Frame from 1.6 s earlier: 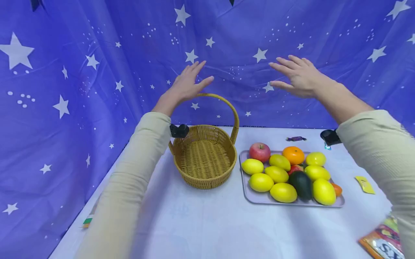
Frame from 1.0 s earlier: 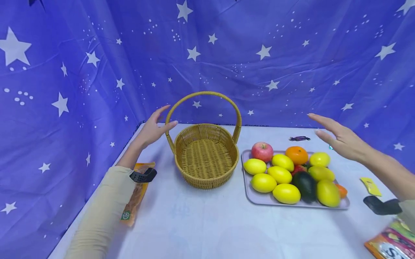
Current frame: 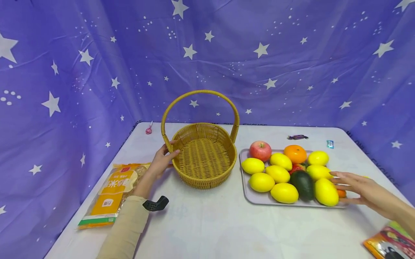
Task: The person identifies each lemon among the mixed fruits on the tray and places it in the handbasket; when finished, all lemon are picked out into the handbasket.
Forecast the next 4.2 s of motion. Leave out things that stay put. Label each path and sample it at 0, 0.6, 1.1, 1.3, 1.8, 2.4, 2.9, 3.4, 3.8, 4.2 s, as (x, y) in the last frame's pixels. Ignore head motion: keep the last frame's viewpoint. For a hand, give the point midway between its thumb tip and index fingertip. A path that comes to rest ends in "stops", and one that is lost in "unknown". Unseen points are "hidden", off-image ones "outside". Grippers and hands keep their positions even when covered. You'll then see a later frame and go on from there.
yellow lemon: (326, 192) (323, 192) (322, 175) (302, 159) (230, 150) (188, 167) (199, 164) stops
right hand: (338, 176) (324, 191) (327, 171) (307, 156) (232, 147) (187, 165) (196, 161) (246, 147) (298, 152) (326, 167)

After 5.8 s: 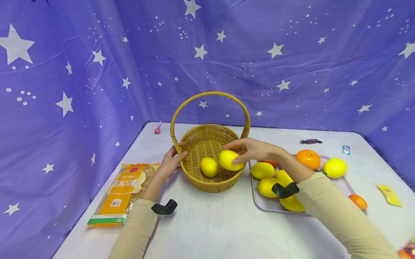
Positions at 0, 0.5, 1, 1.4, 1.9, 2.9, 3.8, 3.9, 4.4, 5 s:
yellow lemon: (231, 160) (212, 166) (202, 173) (196, 159) stops
yellow lemon: (292, 203) (292, 203) (292, 203) (292, 203) (292, 203) (296, 201) (266, 167) (254, 166) (209, 175) (198, 174)
right hand: (229, 156) (209, 166) (203, 170) (220, 155) (271, 165) (294, 201) (269, 162) (256, 161) (208, 172) (199, 172)

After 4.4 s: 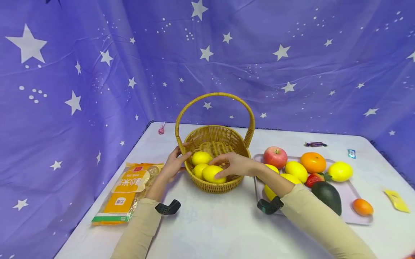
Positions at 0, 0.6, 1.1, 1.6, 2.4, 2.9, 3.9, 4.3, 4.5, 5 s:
yellow lemon: (214, 175) (202, 173) (199, 171) stops
yellow lemon: (292, 181) (292, 181) (292, 181) (292, 181) (292, 186) (293, 181) (217, 173) stops
right hand: (212, 172) (202, 172) (225, 160) (274, 161) (289, 185) (292, 179) (217, 171) (218, 176) (217, 176) (232, 161)

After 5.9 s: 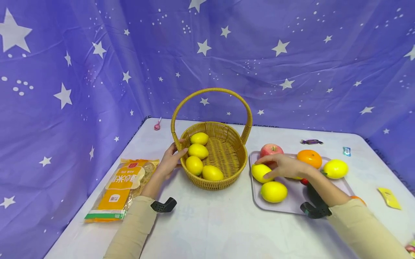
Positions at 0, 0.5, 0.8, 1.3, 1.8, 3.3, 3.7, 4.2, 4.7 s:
yellow lemon: (262, 173) (266, 169) (258, 155) (219, 155) (209, 159) (212, 148) stops
yellow lemon: (274, 192) (274, 192) (274, 192) (274, 192) hidden (274, 191) (273, 183) (236, 156) (215, 156)
right hand: (262, 173) (264, 167) (259, 153) (218, 152) (212, 155) (274, 187) (274, 178) (237, 152) (213, 152)

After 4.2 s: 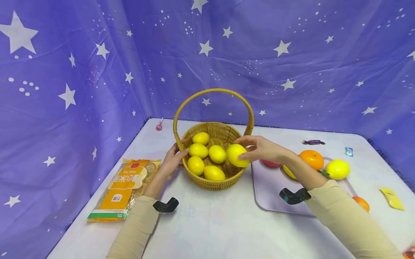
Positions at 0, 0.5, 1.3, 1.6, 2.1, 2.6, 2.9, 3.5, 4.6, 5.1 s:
yellow lemon: (238, 155) (217, 156) (213, 158) stops
yellow lemon: (290, 172) (290, 172) (290, 172) (290, 172) (290, 172) (295, 170) (293, 172) (293, 167) (228, 166) (229, 168)
right hand: (239, 152) (215, 152) (216, 154) (232, 149) (281, 151) (295, 163) (292, 168) (295, 163) (225, 164) (227, 162)

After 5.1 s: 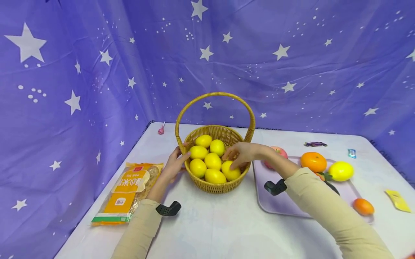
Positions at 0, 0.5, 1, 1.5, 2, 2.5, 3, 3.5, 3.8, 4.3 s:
yellow lemon: (341, 171) (341, 171) (341, 171) (341, 171) (349, 175) (342, 163) (283, 150) (231, 149) (228, 151) (229, 153)
right hand: (228, 165) (260, 150) (314, 146) (338, 154) (345, 173) (338, 161) (275, 148) (228, 149) (225, 151) (227, 154)

